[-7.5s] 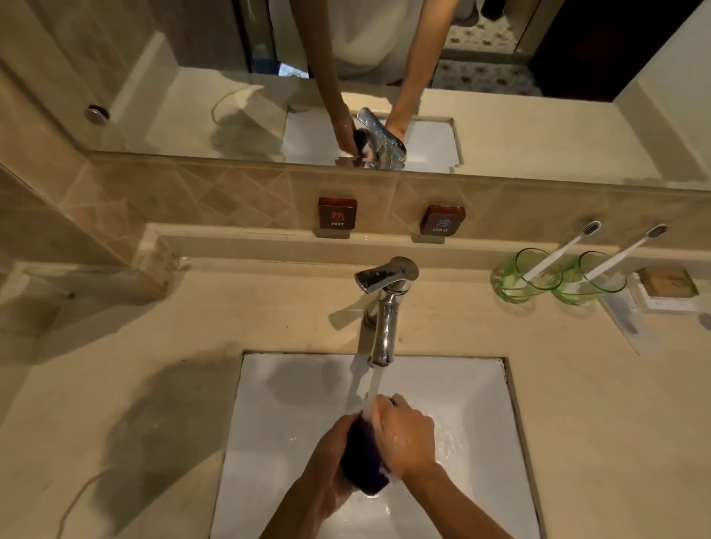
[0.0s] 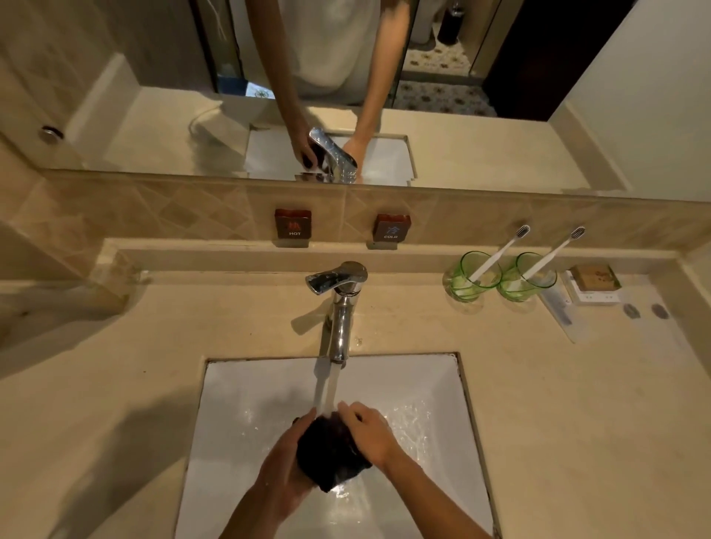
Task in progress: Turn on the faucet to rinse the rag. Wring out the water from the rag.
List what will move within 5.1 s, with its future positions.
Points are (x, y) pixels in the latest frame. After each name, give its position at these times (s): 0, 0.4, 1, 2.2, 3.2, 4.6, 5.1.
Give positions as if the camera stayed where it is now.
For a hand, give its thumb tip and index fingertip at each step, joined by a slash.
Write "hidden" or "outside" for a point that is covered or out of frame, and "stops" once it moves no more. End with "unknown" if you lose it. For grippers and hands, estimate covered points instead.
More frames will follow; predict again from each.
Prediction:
purple rag: hidden (317, 443) (315, 430) (325, 449) (341, 498) (480, 507) (396, 515)
chrome faucet handle: (336, 278) (336, 278) (330, 285) (320, 300) stops

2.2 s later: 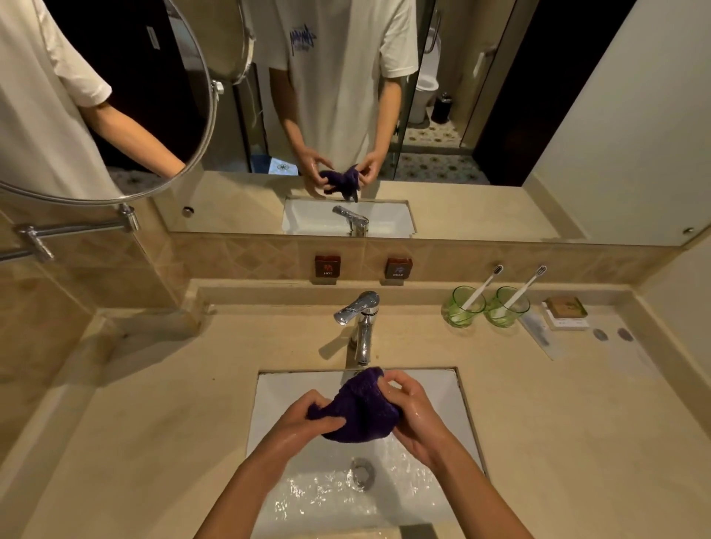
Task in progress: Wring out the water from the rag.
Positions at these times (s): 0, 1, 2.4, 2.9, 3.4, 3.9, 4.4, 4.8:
purple rag: (360, 408) (377, 405) (443, 371) (406, 386) (421, 363) (422, 349) (406, 357) (435, 343)
left hand: (348, 423)/(332, 419) (371, 367)/(388, 334) (395, 357)/(399, 336) (340, 372)/(354, 359) (283, 337)/(293, 335) (257, 221)/(277, 227) (339, 200)/(265, 175) (320, 154)/(262, 167)
right hand: (373, 381)/(372, 384) (399, 353)/(393, 338) (470, 272)/(479, 258) (487, 266)/(475, 269) (578, 208)/(567, 214) (611, 234)/(586, 240) (557, 239)/(589, 238) (579, 200)/(610, 239)

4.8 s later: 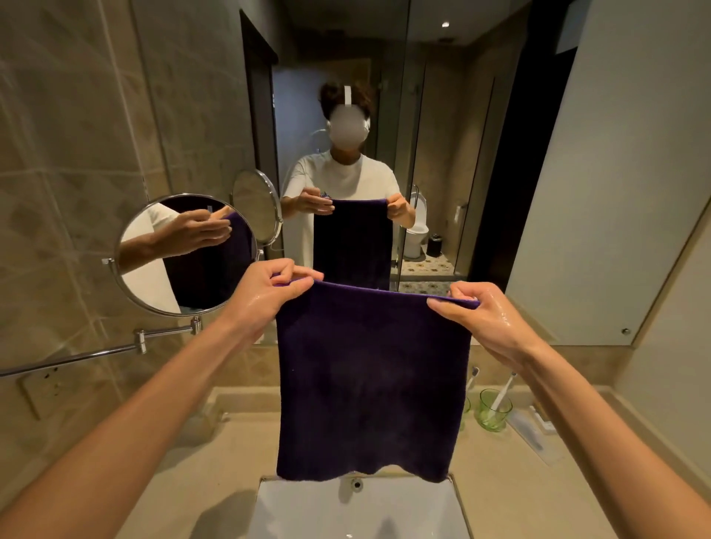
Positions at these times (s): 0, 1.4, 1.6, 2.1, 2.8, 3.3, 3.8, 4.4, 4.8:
purple rag: (371, 381) (353, 379) (351, 382) (363, 388) (357, 357) (363, 351) (359, 424) (344, 459) (349, 488)
left hand: (309, 283)/(281, 289) (352, 207)/(378, 250) (328, 196)/(381, 233) (350, 326)/(355, 278) (372, 380)/(374, 375) (356, 439)/(357, 433) (346, 434)/(370, 465) (336, 438)/(378, 477) (374, 488)/(376, 488)
right hand: (429, 298)/(464, 319) (354, 245)/(362, 262) (331, 261)/(366, 241) (338, 254)/(342, 280) (346, 230)/(361, 252) (379, 208)/(386, 218) (363, 308)/(375, 325) (303, 515)/(319, 509) (396, 507)/(366, 476)

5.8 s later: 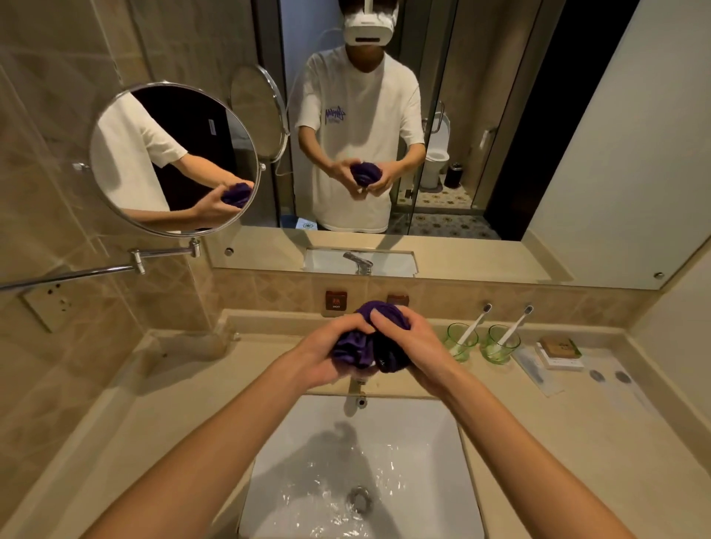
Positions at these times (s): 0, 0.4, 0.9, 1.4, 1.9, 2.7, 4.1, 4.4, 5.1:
purple rag: (373, 339) (363, 355) (345, 351) (363, 352) (358, 355) (354, 396) hidden hidden (345, 339)
left hand: (381, 337)/(391, 331) (393, 373)/(387, 350) (359, 377)/(366, 368) (361, 371)/(388, 380) (366, 384)/(366, 375) (347, 407)/(345, 374) unknown
right hand: (366, 317)/(369, 313) (385, 307)/(353, 329) (403, 372)/(356, 310) (349, 332)/(344, 305) (362, 358)/(362, 334) (369, 411)/(362, 402) unknown

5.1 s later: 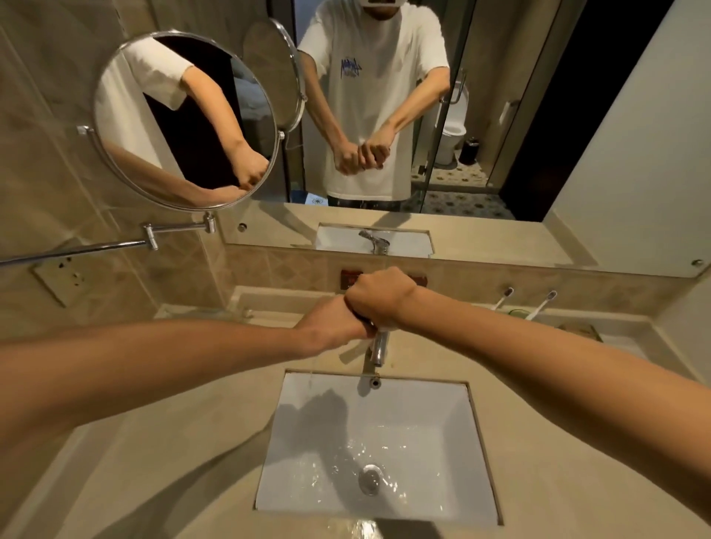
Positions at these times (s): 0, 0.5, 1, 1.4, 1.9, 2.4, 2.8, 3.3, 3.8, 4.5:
purple rag: (368, 322) (376, 324) (373, 333) (370, 325) (369, 352) (346, 352) (362, 328) (372, 314) (378, 313) (444, 316)
left hand: (372, 336)/(363, 331) (372, 352)/(367, 308) (359, 350)/(374, 305) (354, 298)/(361, 295) (373, 263)/(367, 274) (382, 231)/(377, 257) (376, 223)/(369, 248) (346, 189)/(335, 212) (323, 193)/(324, 203) (306, 243)/(303, 246)
right hand: (363, 306)/(362, 303) (391, 355)/(378, 339) (384, 335)/(380, 310) (395, 312)/(393, 315) (381, 296)/(377, 296) (380, 256)/(359, 275) (389, 281)/(384, 280) (458, 292)/(442, 297) (492, 285)/(481, 293) (575, 259)/(550, 250)

